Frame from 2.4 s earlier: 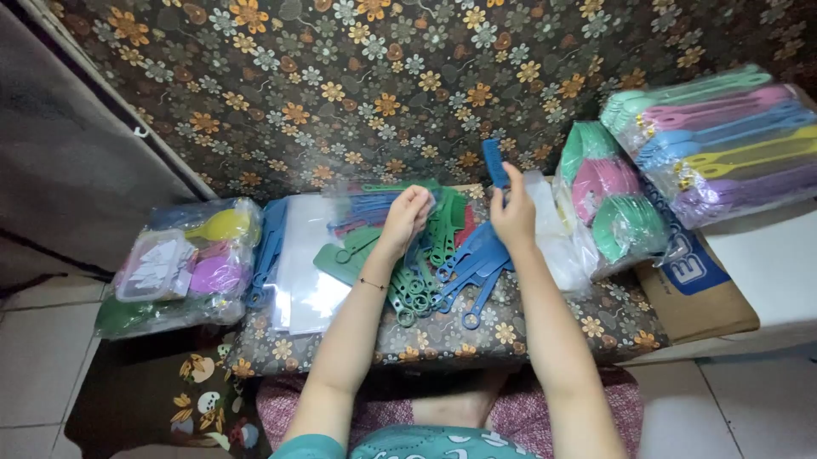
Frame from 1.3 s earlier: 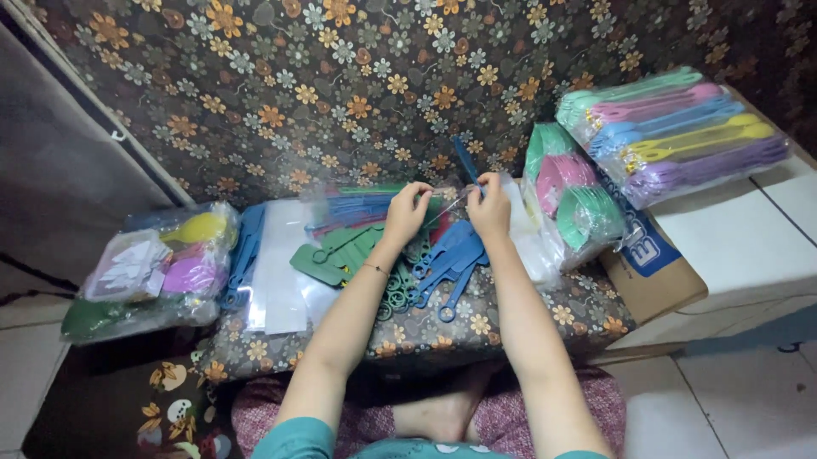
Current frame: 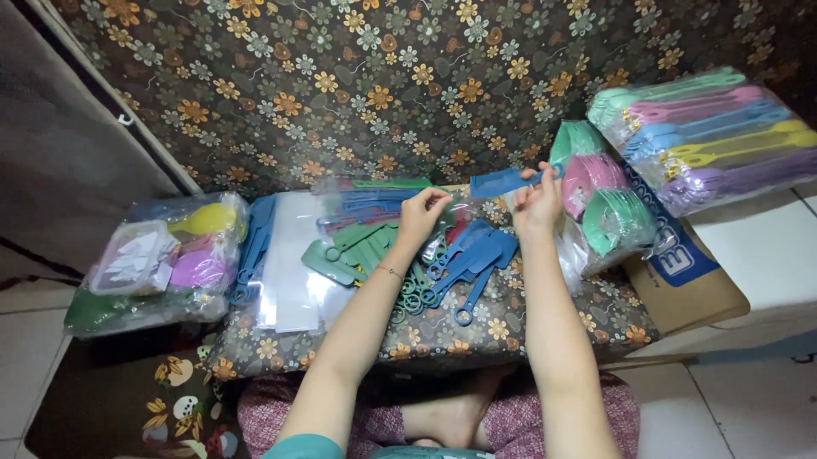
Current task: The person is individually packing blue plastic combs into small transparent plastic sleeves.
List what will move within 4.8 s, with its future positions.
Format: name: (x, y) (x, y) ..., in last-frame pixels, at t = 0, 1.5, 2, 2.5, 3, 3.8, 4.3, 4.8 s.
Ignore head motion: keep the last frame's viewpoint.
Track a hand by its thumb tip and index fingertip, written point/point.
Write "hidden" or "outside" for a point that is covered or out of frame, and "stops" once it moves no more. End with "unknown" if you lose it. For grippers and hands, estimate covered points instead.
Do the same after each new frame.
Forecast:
right hand: (552, 169)/(545, 167) (567, 175)/(548, 178) (571, 174)/(551, 178) (574, 174)/(554, 175) (573, 173)/(558, 172) (563, 172)/(553, 170) (567, 173)/(555, 171) (554, 174)/(546, 170)

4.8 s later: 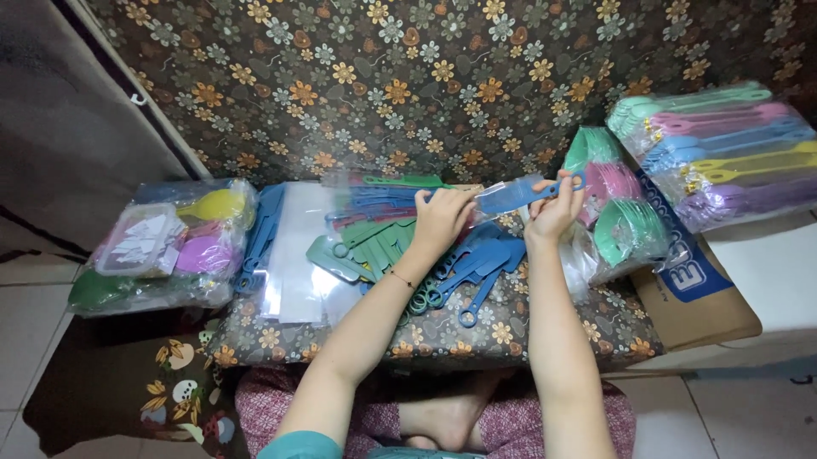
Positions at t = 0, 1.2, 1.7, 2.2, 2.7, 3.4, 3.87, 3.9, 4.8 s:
blue plastic comb: (523, 193) (529, 184) (509, 194) (511, 199) (507, 198) (495, 204) (487, 208) (487, 208) (479, 197)
transparent plastic sleeve: (485, 200) (479, 176) (490, 192) (481, 199) (478, 200) (478, 201) (479, 202) (479, 202) (477, 192)
left hand: (473, 203)/(476, 194) (434, 193)/(436, 154) (490, 227)/(491, 187) (484, 220)/(479, 198) (482, 217)/(476, 185) (483, 220)/(481, 186) (486, 221)/(487, 192) (486, 222)/(488, 192) (477, 214)/(467, 169)
right hand: (572, 181)/(564, 176) (588, 188)/(579, 183) (552, 184)/(537, 188) (563, 184)/(554, 181) (582, 186)/(563, 181) (553, 188)/(558, 184) (537, 196)/(533, 194) (536, 197)/(530, 196) (545, 195)/(549, 183)

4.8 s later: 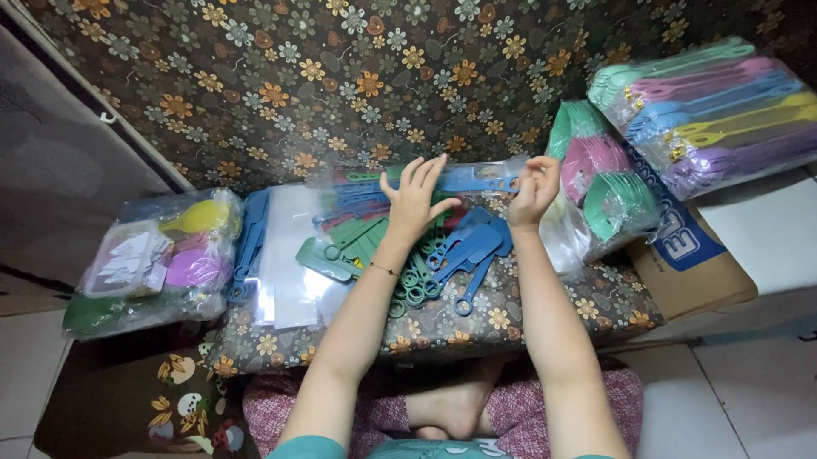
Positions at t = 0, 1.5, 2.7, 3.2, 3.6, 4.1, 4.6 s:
blue plastic comb: (460, 184) (451, 181) (439, 188) (434, 189) (427, 193) (439, 186) (447, 172)
left hand: (460, 201)/(445, 156) (454, 191)/(444, 159) (433, 197)/(440, 162) (429, 199)/(441, 162) (438, 187)/(442, 164) (439, 194)/(444, 159) (454, 188)/(456, 172)
right hand: (525, 175)/(528, 162) (547, 174)/(506, 173) (499, 167)/(494, 175) (507, 175)/(484, 176) (488, 186)/(470, 181) (502, 171)/(489, 175) (509, 170)/(496, 183)

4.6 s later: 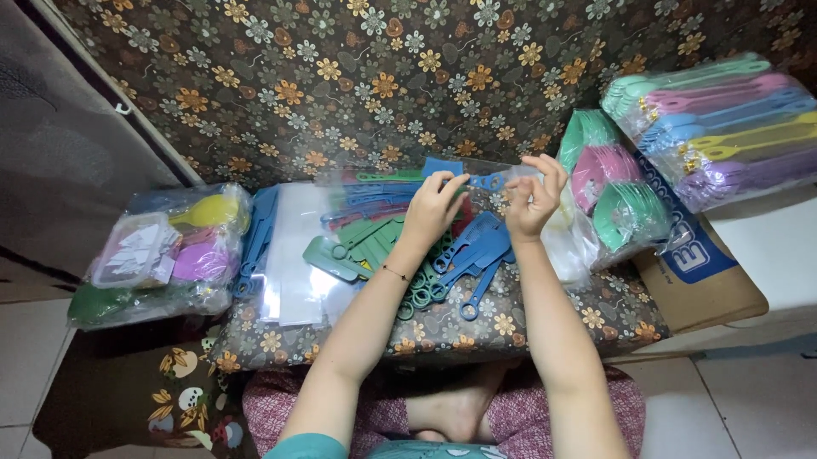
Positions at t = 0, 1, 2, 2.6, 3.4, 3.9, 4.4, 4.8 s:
blue plastic comb: (460, 176) (439, 168) (388, 191) (379, 192) (379, 192) hidden hidden hidden
transparent plastic sleeve: (479, 176) (429, 160) (377, 189) (371, 191) (371, 191) hidden hidden hidden
transparent plastic sleeve: hidden hidden hidden (526, 181) (524, 184) (506, 185) (476, 189) (471, 160)
left hand: (465, 192)/(468, 176) (429, 174)/(402, 154) (396, 163)/(367, 153) (468, 204)/(470, 196) (469, 210)/(475, 203) (473, 206)/(476, 172) (474, 204)/(466, 166) (474, 204)/(462, 161)
right hand: (523, 176)/(508, 188) (507, 171)/(497, 165) (519, 169)/(508, 162) (530, 197)/(530, 191) (537, 188)/(538, 182) (508, 174)/(505, 172) (484, 180)/(478, 177) (475, 189)/(466, 166)

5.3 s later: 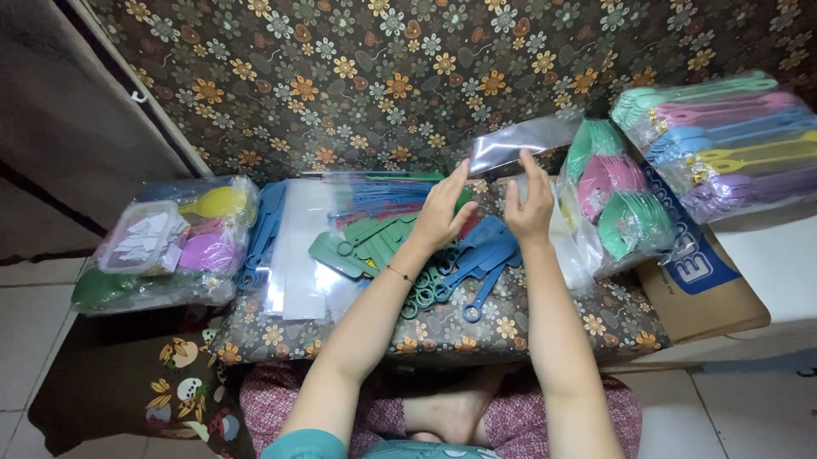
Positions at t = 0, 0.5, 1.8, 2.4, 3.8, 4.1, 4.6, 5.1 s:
transparent plastic sleeve: (521, 140) (527, 148) (492, 162) (504, 165) (484, 178) (469, 169) (487, 184) (475, 186)
left hand: (476, 202)/(468, 162) (472, 196)/(467, 164) (437, 173)/(440, 168) (437, 171)/(439, 162) (456, 189)/(457, 185) (445, 183)/(445, 182) (455, 194)/(460, 196) (442, 188)/(446, 193)
right hand: (515, 180)/(522, 151) (545, 176)/(565, 148) (560, 168)/(559, 162) (561, 173)/(571, 158) (516, 174)/(516, 166) (470, 227)/(469, 218) (505, 176)/(514, 161) (492, 185)/(494, 183)

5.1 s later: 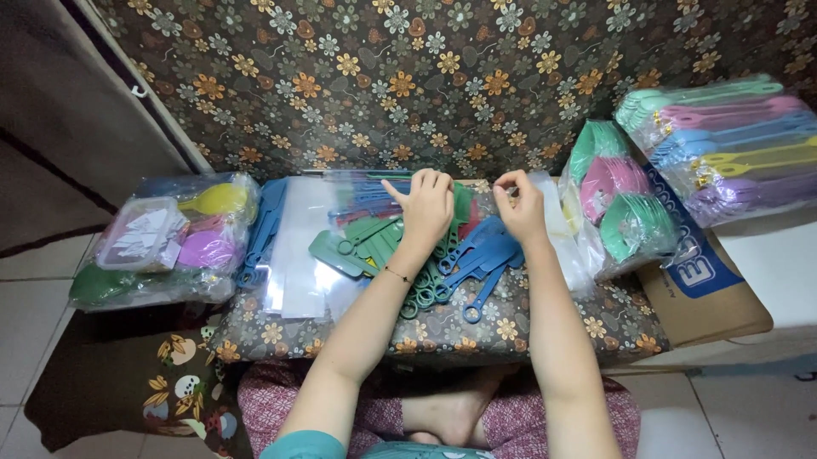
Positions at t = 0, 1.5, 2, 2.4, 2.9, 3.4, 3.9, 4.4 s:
transparent plastic sleeve: (477, 186) (484, 179) (488, 175) (479, 181) (479, 185) (483, 188) (458, 182) (464, 189)
left hand: (444, 187)/(448, 193) (446, 186)/(448, 183) (435, 176)/(432, 175) (453, 182)/(449, 155) (465, 195)/(472, 169) (475, 195)/(475, 185) (416, 172)/(419, 173) (433, 170)/(415, 142)
right hand: (494, 186)/(497, 183) (527, 173)/(526, 179) (553, 173)/(549, 177) (502, 180)/(505, 160) (491, 186)/(491, 188) (494, 186)/(492, 186) (496, 186)/(490, 184) (498, 193)/(494, 193)

